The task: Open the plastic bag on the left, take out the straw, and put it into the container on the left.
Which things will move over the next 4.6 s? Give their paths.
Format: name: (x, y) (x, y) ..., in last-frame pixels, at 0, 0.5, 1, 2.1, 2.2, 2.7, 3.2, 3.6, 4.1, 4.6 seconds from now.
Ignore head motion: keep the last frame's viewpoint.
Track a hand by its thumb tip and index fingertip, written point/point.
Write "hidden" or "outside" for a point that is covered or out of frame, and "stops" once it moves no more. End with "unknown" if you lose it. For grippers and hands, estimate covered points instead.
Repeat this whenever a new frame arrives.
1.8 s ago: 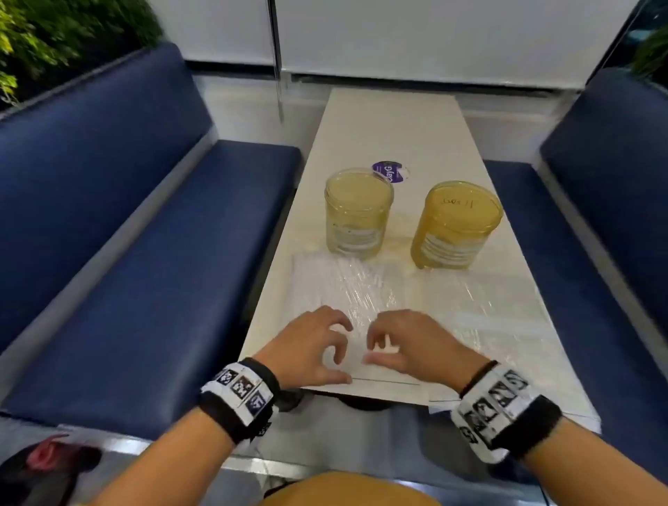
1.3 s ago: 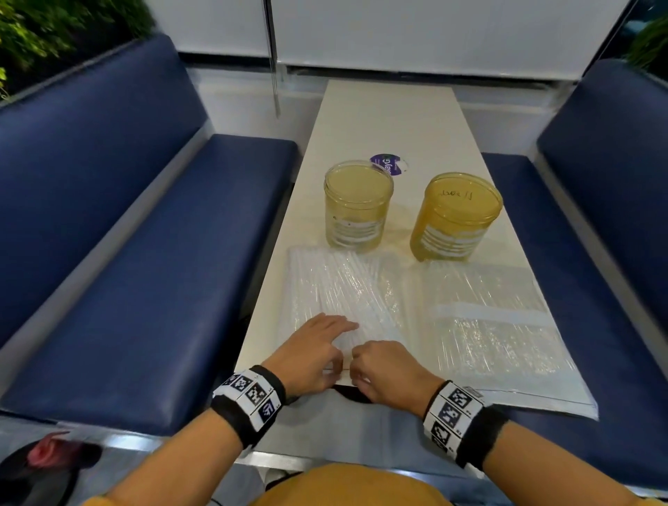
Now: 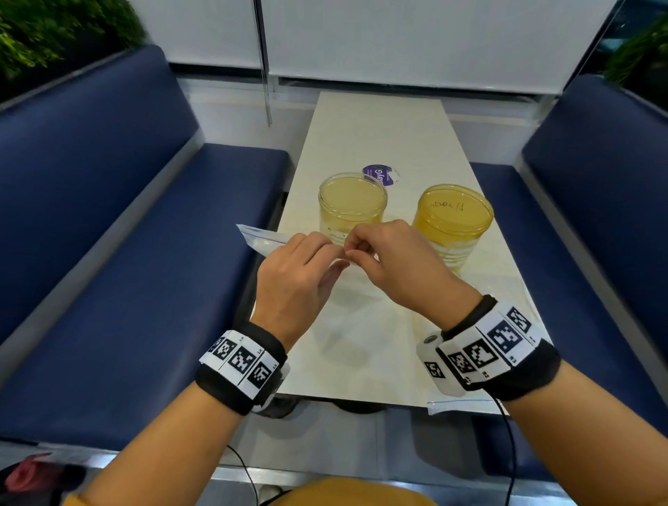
clear plastic zip bag: (287, 248) (289, 266) (354, 280) (360, 284) (362, 286) (361, 285) (369, 292) (366, 295) (356, 298) (347, 283)
bunch of wrapped clear straws: hidden hidden hidden hidden hidden hidden hidden (329, 193) (334, 188) (387, 62)
left hand: (342, 254)/(334, 255) (335, 272)/(339, 275) (320, 293)/(304, 329) (327, 233)/(345, 189) (329, 241)/(344, 188) (329, 243)/(337, 193) (360, 253)/(341, 207) (345, 215)/(343, 221) (355, 237)/(339, 215) (326, 245)/(305, 211)
right hand: (346, 251)/(345, 254) (348, 254)/(349, 257) (404, 206)/(403, 208) (331, 227)/(317, 215) (332, 239)/(322, 214) (351, 235)/(353, 253) (348, 211)/(339, 213) (308, 191)/(336, 127) (317, 167)/(314, 193) (386, 4)/(380, 37)

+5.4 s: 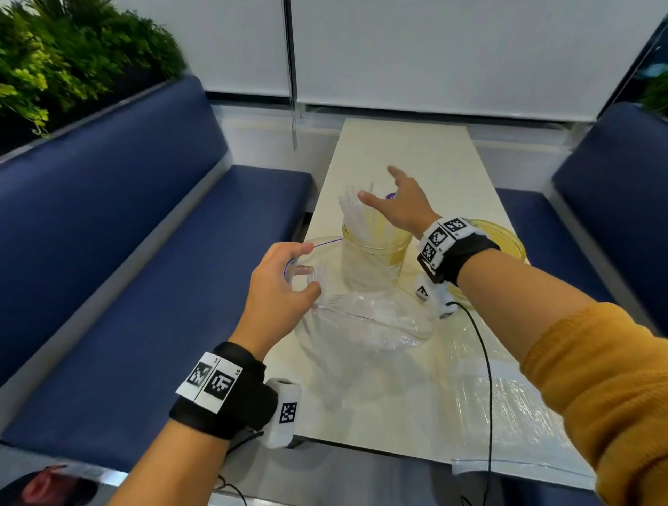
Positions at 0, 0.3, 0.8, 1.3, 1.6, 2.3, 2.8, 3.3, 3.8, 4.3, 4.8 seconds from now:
clear plastic zip bag: (360, 323) (366, 324) (377, 338) (380, 344) (378, 350) (375, 358) (377, 356) (363, 338) (335, 324) (349, 303) (346, 313)
bunch of wrapped clear straws: hidden hidden hidden hidden hidden (370, 260) (359, 242) (418, 160) (398, 188) (393, 195) hidden
left hand: (314, 284)/(314, 249) (335, 281)/(332, 237) (351, 295)/(361, 243) (360, 291)/(367, 240) (360, 295)/(368, 242) (386, 269)/(375, 259) (375, 272)/(371, 246) (342, 284)/(344, 240) (298, 261)/(321, 256) (315, 246)/(331, 217) (327, 261)/(336, 220)
right hand: (357, 194)/(390, 173) (364, 173)/(376, 183) (346, 300)/(352, 260) (375, 300)/(373, 296) (383, 322)/(372, 305) (367, 260)/(359, 252) (342, 227)/(332, 247) (417, 91)/(403, 122) (390, 148)/(381, 166) (380, 185)/(407, 150) (384, 194)/(390, 153)

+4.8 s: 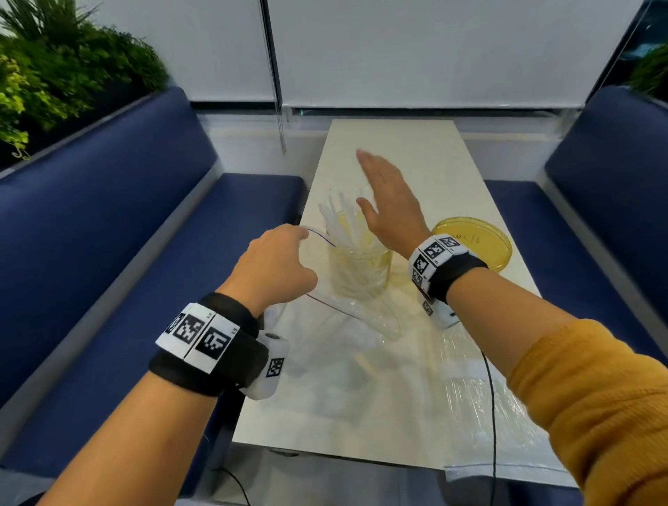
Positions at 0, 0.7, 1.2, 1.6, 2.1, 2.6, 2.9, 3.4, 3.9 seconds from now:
clear plastic zip bag: (326, 323) (331, 330) (331, 339) (340, 339) (341, 340) (344, 339) (340, 345) (314, 322) (310, 316)
bunch of wrapped clear straws: hidden hidden hidden hidden (350, 261) (332, 234) (344, 193) (371, 169) (355, 203)
left hand: (302, 272)/(312, 228) (324, 274)/(320, 228) (331, 291)/(334, 249) (345, 295)/(345, 248) (356, 275)/(340, 277) (321, 272)/(328, 273) (342, 283)/(319, 256) (296, 275)/(290, 243) (289, 263)/(282, 234)
right hand: (362, 198)/(365, 156) (322, 290)/(336, 296) (339, 329)/(351, 303) (368, 303)/(352, 290) (355, 262)/(341, 248) (298, 242)/(311, 264) (322, 155)/(318, 190) (358, 144)/(354, 163) (351, 159)/(376, 127)

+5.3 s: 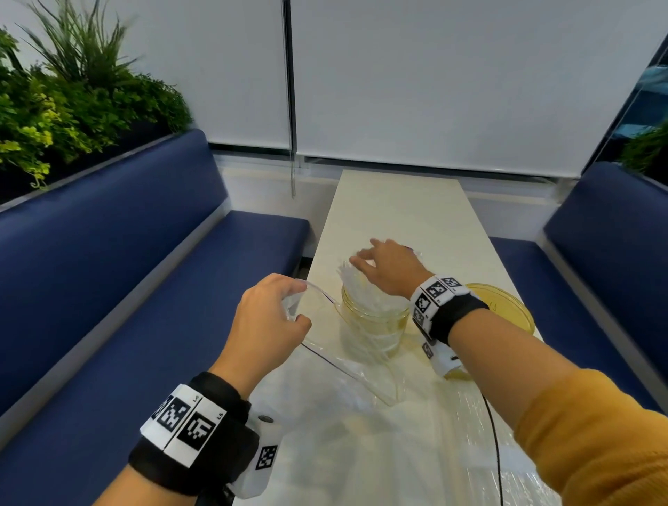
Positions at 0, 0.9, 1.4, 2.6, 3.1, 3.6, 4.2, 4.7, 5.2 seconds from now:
clear plastic zip bag: (324, 370) (348, 405) (352, 415) (356, 415) (345, 405) (343, 390) (328, 376) (332, 375) (325, 369)
bunch of wrapped clear straws: hidden hidden (356, 363) (343, 295) (377, 249) (434, 183) (384, 247) (383, 246) hidden
left hand: (305, 314)/(307, 284) (337, 340)/(348, 295) (352, 368)/(360, 316) (345, 318)/(344, 309) (368, 335)/(341, 306) (348, 328)/(328, 295) (331, 317)/(313, 288) (339, 311)/(323, 283) (331, 311)/(316, 281)
right hand: (354, 255)/(357, 249) (355, 375)/(363, 364) (363, 368)/(365, 352) (319, 292)/(317, 306) (365, 201)/(359, 217) (440, 132)/(436, 147) (367, 229)/(369, 241) (370, 227)/(418, 188) (373, 217)/(388, 184)

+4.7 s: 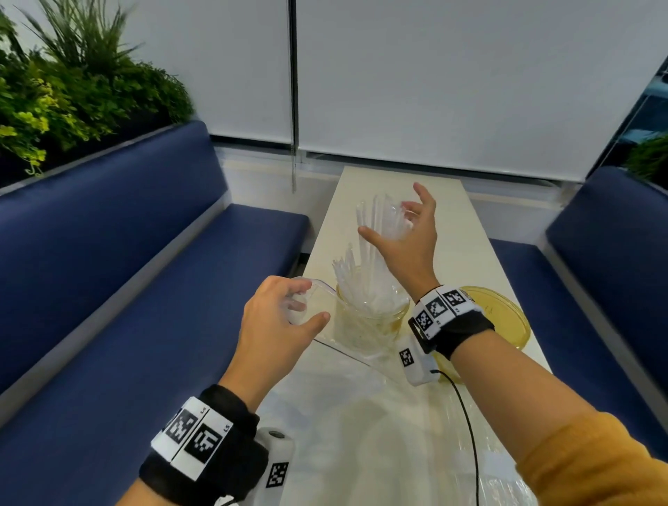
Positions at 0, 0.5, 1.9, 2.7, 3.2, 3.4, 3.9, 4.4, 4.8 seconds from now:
clear plastic zip bag: (318, 376) (311, 369) (329, 369) (342, 415) (312, 401) (338, 405) (334, 406) (313, 390) (305, 386)
bunch of wrapped clear straws: hidden hidden hidden (351, 380) (354, 331) (348, 307) (338, 301) (411, 182) (385, 251)
left hand: (329, 310)/(314, 281) (321, 310)/(306, 279) (312, 314)/(322, 267) (328, 370)/(354, 308) (361, 339)/(350, 336) (339, 319)/(334, 328) (333, 336)/(334, 314) (330, 338)/(309, 301) (317, 329)/(296, 290)
right hand: (365, 225)/(416, 187) (368, 215)/(385, 181) (371, 243)/(378, 240) (359, 387)/(364, 369) (360, 347)/(347, 316) (323, 325)/(348, 238) (302, 293)/(309, 297) (412, 108)/(418, 123) (366, 222)/(370, 231)

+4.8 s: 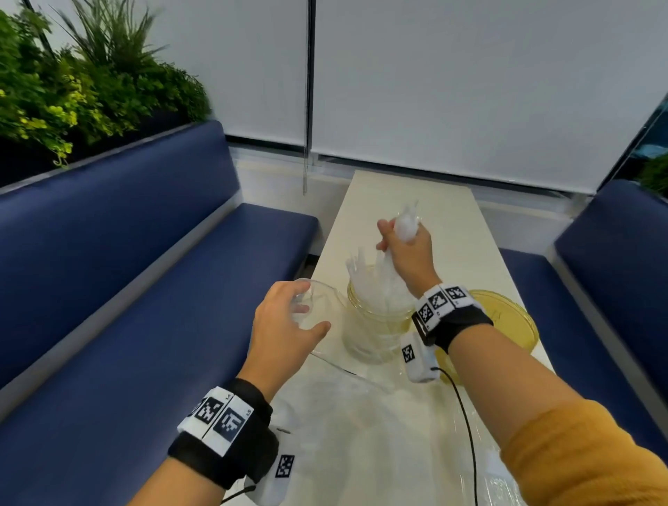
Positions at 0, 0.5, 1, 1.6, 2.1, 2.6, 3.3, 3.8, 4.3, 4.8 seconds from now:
clear plastic zip bag: (318, 376) (321, 369) (329, 360) (337, 375) (344, 405) (313, 393) (359, 375) (349, 370) (314, 369) (295, 361)
bunch of wrapped clear straws: hidden hidden hidden hidden hidden (368, 352) (334, 272) (348, 269) (403, 215) (396, 247)
left hand: (331, 321)/(313, 283) (334, 312)/(317, 277) (330, 311)/(330, 273) (335, 342)/(349, 279) (343, 368)/(369, 299) (335, 347)/(338, 302) (355, 275)/(370, 278) (347, 288)/(347, 298) (358, 317)/(328, 282) (307, 296)/(293, 274)
right hand: (381, 222)/(385, 231) (372, 231)/(423, 191) (379, 237)/(380, 227) (344, 320)/(359, 340) (357, 421)/(364, 391) (400, 362)/(399, 360) (336, 346)/(333, 314) (319, 282)/(324, 273) (389, 195)/(379, 194) (379, 245)/(380, 243)

